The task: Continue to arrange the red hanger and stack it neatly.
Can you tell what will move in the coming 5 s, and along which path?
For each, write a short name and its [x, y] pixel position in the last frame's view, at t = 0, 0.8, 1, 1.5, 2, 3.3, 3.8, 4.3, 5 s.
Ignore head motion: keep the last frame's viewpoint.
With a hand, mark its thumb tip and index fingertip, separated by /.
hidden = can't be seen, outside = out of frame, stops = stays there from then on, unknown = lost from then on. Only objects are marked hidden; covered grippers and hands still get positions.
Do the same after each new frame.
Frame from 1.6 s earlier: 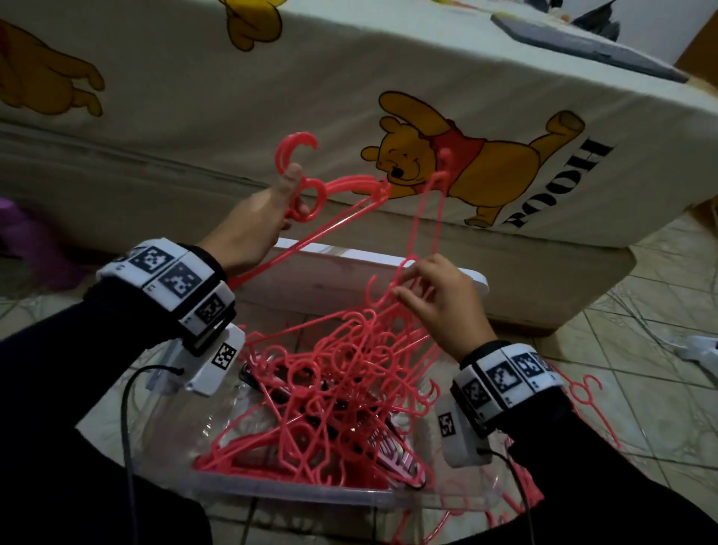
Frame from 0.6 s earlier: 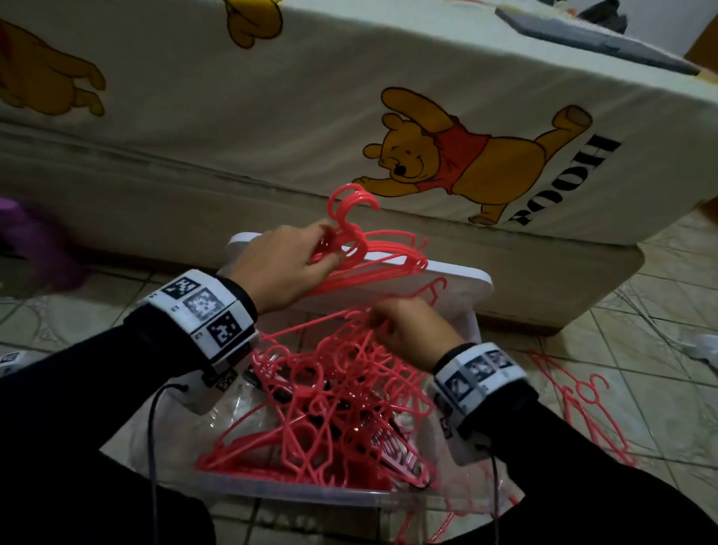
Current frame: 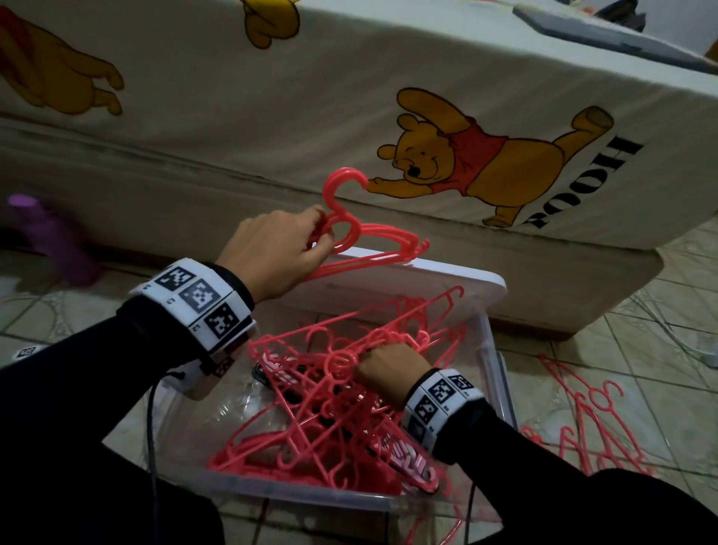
stack of red hangers: [340, 242] [339, 238] [331, 228] [330, 230] [334, 233] [370, 241] [375, 251] [370, 256] [352, 244]
red plastic hanger: [353, 335] [349, 331] [349, 335] [349, 333] [367, 298] [382, 244] [386, 255] hidden hidden
red plastic hanger: hidden hidden hidden hidden hidden hidden [378, 329] [381, 311] [381, 345]
left hand: [333, 233]/[323, 228] [332, 227]/[326, 221] [326, 219]/[320, 214] [327, 221]/[324, 215] [333, 226]/[322, 224] [370, 244]/[371, 237] [374, 245]/[369, 245] [372, 258]/[367, 249] [361, 249]/[344, 235]
right hand: [362, 373]/[360, 370] [364, 351]/[363, 346] [363, 329]/[363, 324] [376, 333]/[373, 325] [401, 298]/[386, 296] [361, 290]/[354, 269] [345, 331]/[349, 331] [371, 315]/[368, 299] [387, 341]/[395, 337]

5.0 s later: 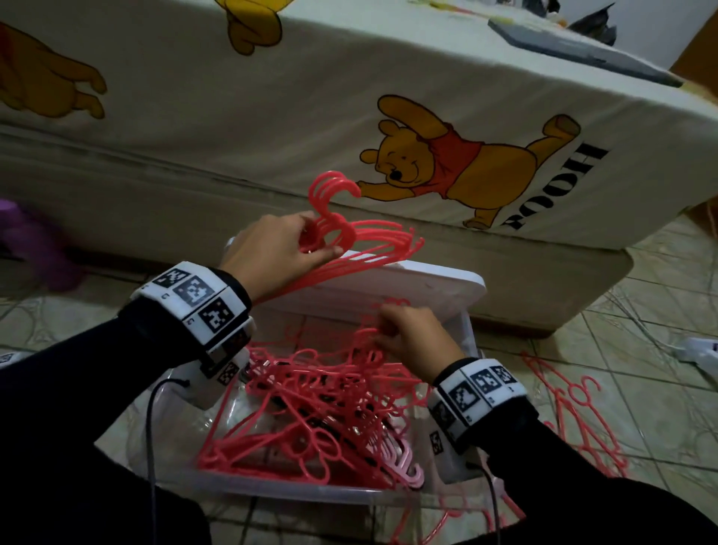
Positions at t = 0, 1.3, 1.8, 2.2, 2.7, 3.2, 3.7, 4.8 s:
stack of red hangers: [334, 245] [361, 278] [348, 277] [339, 271] [335, 255] [324, 248] [289, 224] [304, 237]
red plastic hanger: [365, 343] [369, 289] hidden hidden hidden hidden hidden hidden
red plastic hanger: hidden hidden [371, 335] [375, 332] [341, 316] [318, 282] [303, 257] [315, 257]
left hand: [344, 249]/[327, 236] [362, 324]/[363, 277] [338, 303]/[338, 269] [350, 271]/[334, 259] [349, 239]/[338, 241] [332, 220]/[318, 243] [286, 187]/[287, 211] [288, 235]/[283, 207]
right hand: [370, 339]/[378, 335] [360, 327]/[360, 311] [385, 320]/[376, 305] [400, 307]/[383, 303] [388, 287]/[385, 273] [390, 237]/[385, 238] [409, 225]/[396, 225] [416, 231]/[408, 231]

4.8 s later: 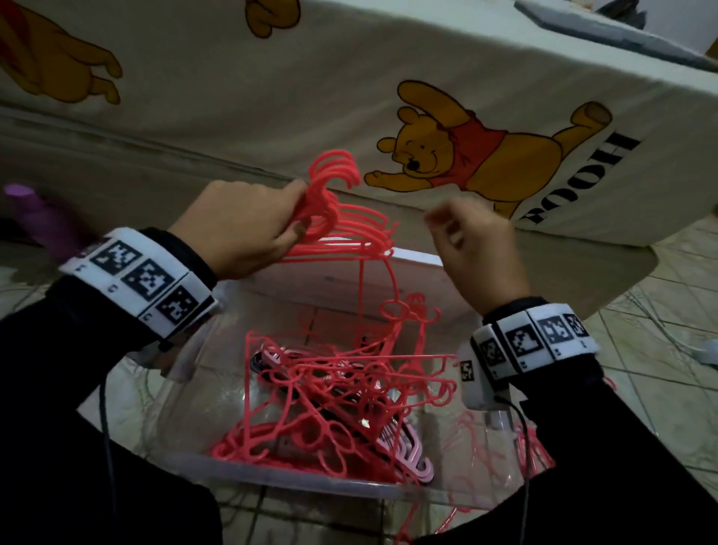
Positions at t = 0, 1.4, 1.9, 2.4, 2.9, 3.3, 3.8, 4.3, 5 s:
stack of red hangers: [320, 227] [294, 199] [274, 213] [273, 219] [283, 211] [274, 185] [276, 199] [295, 216] [332, 237]
red plastic hanger: [381, 309] [398, 299] [383, 304] [381, 306] [366, 310] [376, 299] [411, 273] [360, 300] [379, 275]
left hand: [305, 225]/[299, 195] [293, 221]/[273, 164] [281, 213]/[240, 184] [267, 195]/[238, 189] [269, 190]/[250, 188] [281, 178]/[248, 167] [300, 199]/[266, 164] [309, 198]/[286, 186] [370, 251]/[348, 226]
right hand: [435, 222]/[427, 222] [408, 264]/[398, 261] [385, 281]/[370, 272] [387, 280]/[368, 274] [376, 290]/[361, 284] [385, 294]/[383, 287] [433, 269]/[432, 264] [382, 306]/[378, 300] [399, 264]/[386, 248]

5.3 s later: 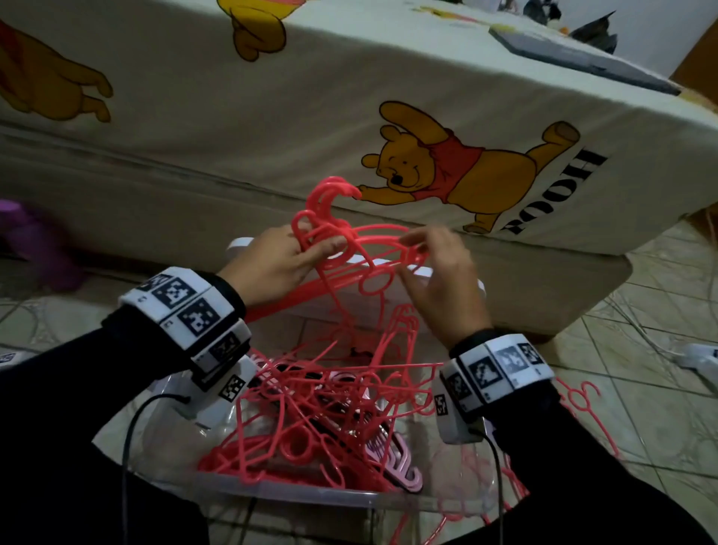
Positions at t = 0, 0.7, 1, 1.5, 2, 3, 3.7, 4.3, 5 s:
stack of red hangers: [331, 253] [297, 216] [285, 206] [349, 256] [332, 277] [317, 216] [306, 209] stops
red plastic hanger: [361, 281] [386, 244] [394, 269] [362, 261] [346, 254] hidden hidden hidden hidden
red plastic hanger: hidden hidden hidden hidden [389, 353] [370, 341] [372, 338] [382, 342] [364, 318]
left hand: [342, 238]/[352, 240] [304, 195]/[295, 220] [290, 173]/[292, 189] [365, 244]/[364, 238] [342, 273]/[334, 250] [322, 206]/[308, 198] [312, 202]/[300, 183] [310, 203]/[296, 181] [313, 201]/[295, 180]
right hand: [399, 264]/[400, 247] [407, 266]/[410, 250] [408, 272]/[401, 262] [348, 280]/[351, 288] [389, 335]/[387, 331] [394, 331]/[384, 328] [397, 329]/[384, 327] [390, 328]/[379, 326] [397, 311]/[385, 312]

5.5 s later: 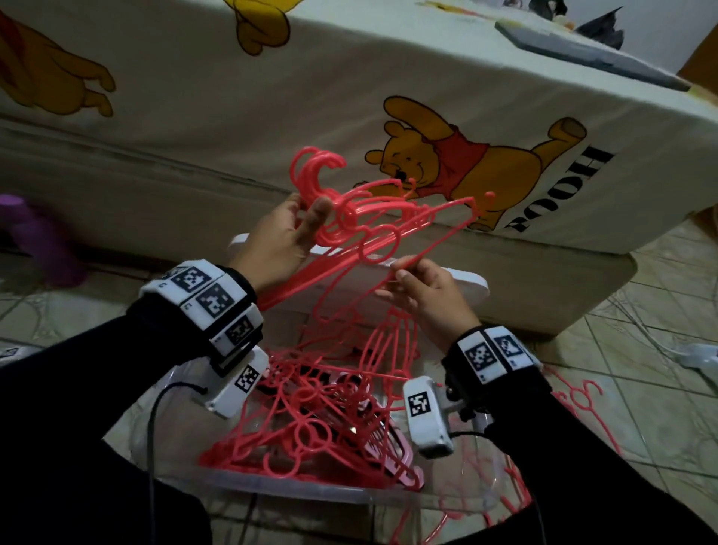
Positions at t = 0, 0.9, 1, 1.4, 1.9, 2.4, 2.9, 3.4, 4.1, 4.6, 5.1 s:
stack of red hangers: [334, 228] [352, 288] [349, 286] [337, 276] [329, 264] [327, 249] [326, 250] [318, 227] [320, 231] [302, 211] [307, 219]
red plastic hanger: [387, 256] [361, 293] hidden hidden hidden hidden hidden hidden hidden hidden hidden
red plastic hanger: hidden [308, 422] [308, 422] [308, 422] [309, 418] [341, 349] [320, 384] [359, 291] [361, 350] [369, 313] [370, 299]
left hand: [335, 197]/[334, 214] [372, 295]/[355, 279] [371, 289]/[346, 279] [360, 278]/[333, 252] [352, 261]/[329, 244] [352, 245]/[323, 228] [350, 247]/[325, 230] [338, 221]/[319, 193] [342, 229]/[322, 203] [331, 201]/[313, 184] [331, 197]/[315, 198]
right hand: [397, 273]/[394, 269] [380, 289]/[368, 263] [378, 289]/[364, 255] [345, 319]/[364, 268] [319, 436]/[317, 433] [350, 342]/[342, 337] [333, 398]/[320, 394] [378, 278]/[370, 277] [362, 339]/[355, 338] [398, 292]/[391, 296] [368, 288]/[374, 286]

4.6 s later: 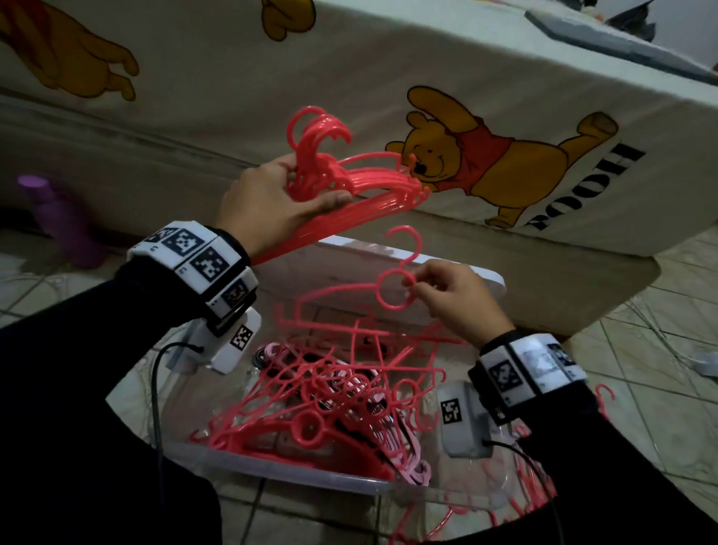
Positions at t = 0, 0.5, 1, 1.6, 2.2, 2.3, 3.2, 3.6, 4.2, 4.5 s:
stack of red hangers: [323, 200] [328, 208] [367, 248] [346, 231] [335, 225] [333, 222] [334, 238] [341, 249] [334, 252] [336, 254]
red plastic hanger: [387, 306] [392, 291] [379, 253] hidden hidden hidden hidden hidden hidden hidden
red plastic hanger: hidden hidden hidden [308, 368] [303, 350] [309, 347] [329, 290] [338, 287] [324, 304] [321, 306]
left hand: [353, 191]/[335, 173] [354, 187]/[336, 188] [393, 251]/[378, 239] [362, 232]/[346, 222] [352, 225]/[337, 206] [350, 222]/[336, 201] [356, 249]/[341, 224] [356, 307]/[340, 233] [315, 292]/[321, 238] [318, 292]/[325, 245]
right hand: [415, 286]/[408, 290] [387, 281]/[392, 279] [377, 258]/[378, 256] [312, 360]/[303, 347] [310, 332]/[306, 331] [313, 326]/[311, 326] [381, 266]/[379, 263] [379, 252]/[379, 243] [369, 291]/[370, 283] [366, 291]/[361, 287]

